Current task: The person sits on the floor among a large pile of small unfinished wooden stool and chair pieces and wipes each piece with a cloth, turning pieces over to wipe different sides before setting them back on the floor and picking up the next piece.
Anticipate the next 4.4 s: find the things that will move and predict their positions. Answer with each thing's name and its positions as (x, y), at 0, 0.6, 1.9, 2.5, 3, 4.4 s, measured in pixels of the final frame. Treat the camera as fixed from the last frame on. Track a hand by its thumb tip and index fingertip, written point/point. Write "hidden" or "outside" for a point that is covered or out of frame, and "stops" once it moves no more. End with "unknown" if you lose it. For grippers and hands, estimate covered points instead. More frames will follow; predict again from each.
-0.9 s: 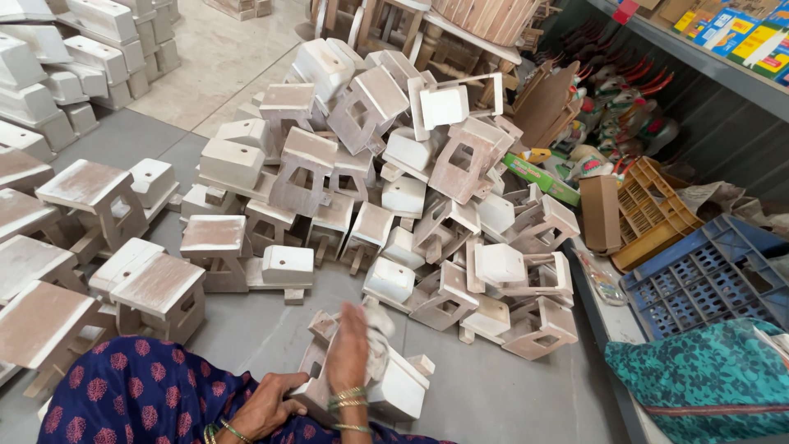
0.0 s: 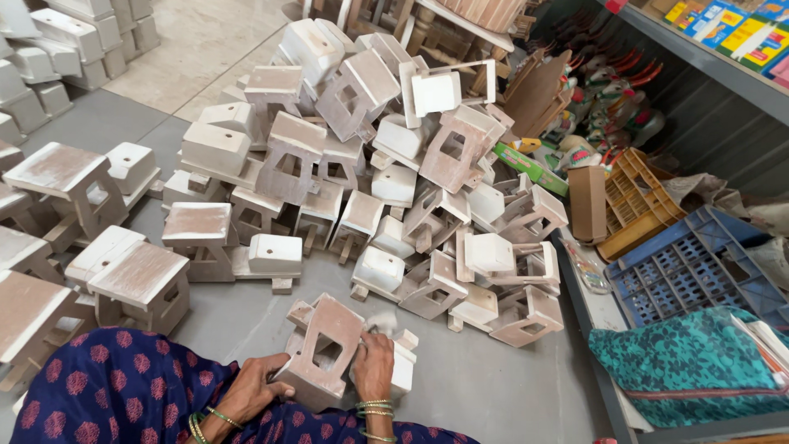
grey wiping cloth: (382, 327) (408, 381) (376, 330) (420, 332) (400, 329) (419, 349)
right hand: (365, 349)/(364, 336) (445, 352)/(439, 344) (376, 336)/(381, 321) (419, 337)/(425, 321) (400, 344)/(402, 325) (418, 348)/(421, 335)

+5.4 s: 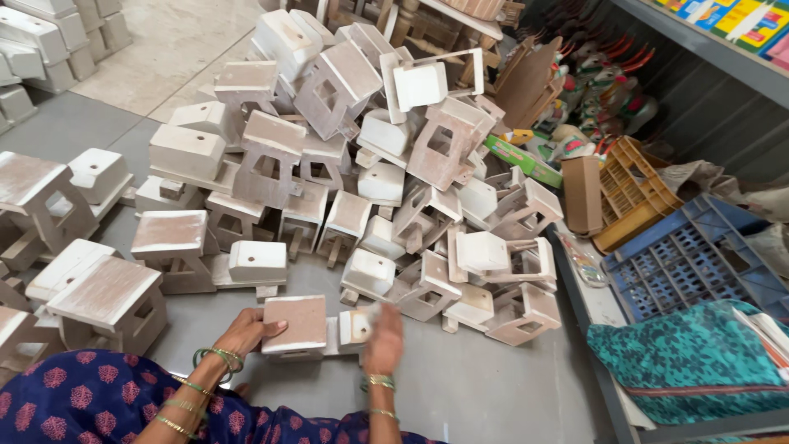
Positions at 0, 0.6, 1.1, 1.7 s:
grey wiping cloth: (370, 321) (390, 373) (389, 350) (380, 360)
left hand: (293, 317)/(291, 320) (305, 324)/(280, 273) (289, 350)/(305, 282) (306, 355)/(303, 287)
right hand: (378, 321)/(382, 304) (415, 343)/(421, 330) (393, 322)/(398, 303) (394, 337)/(408, 341)

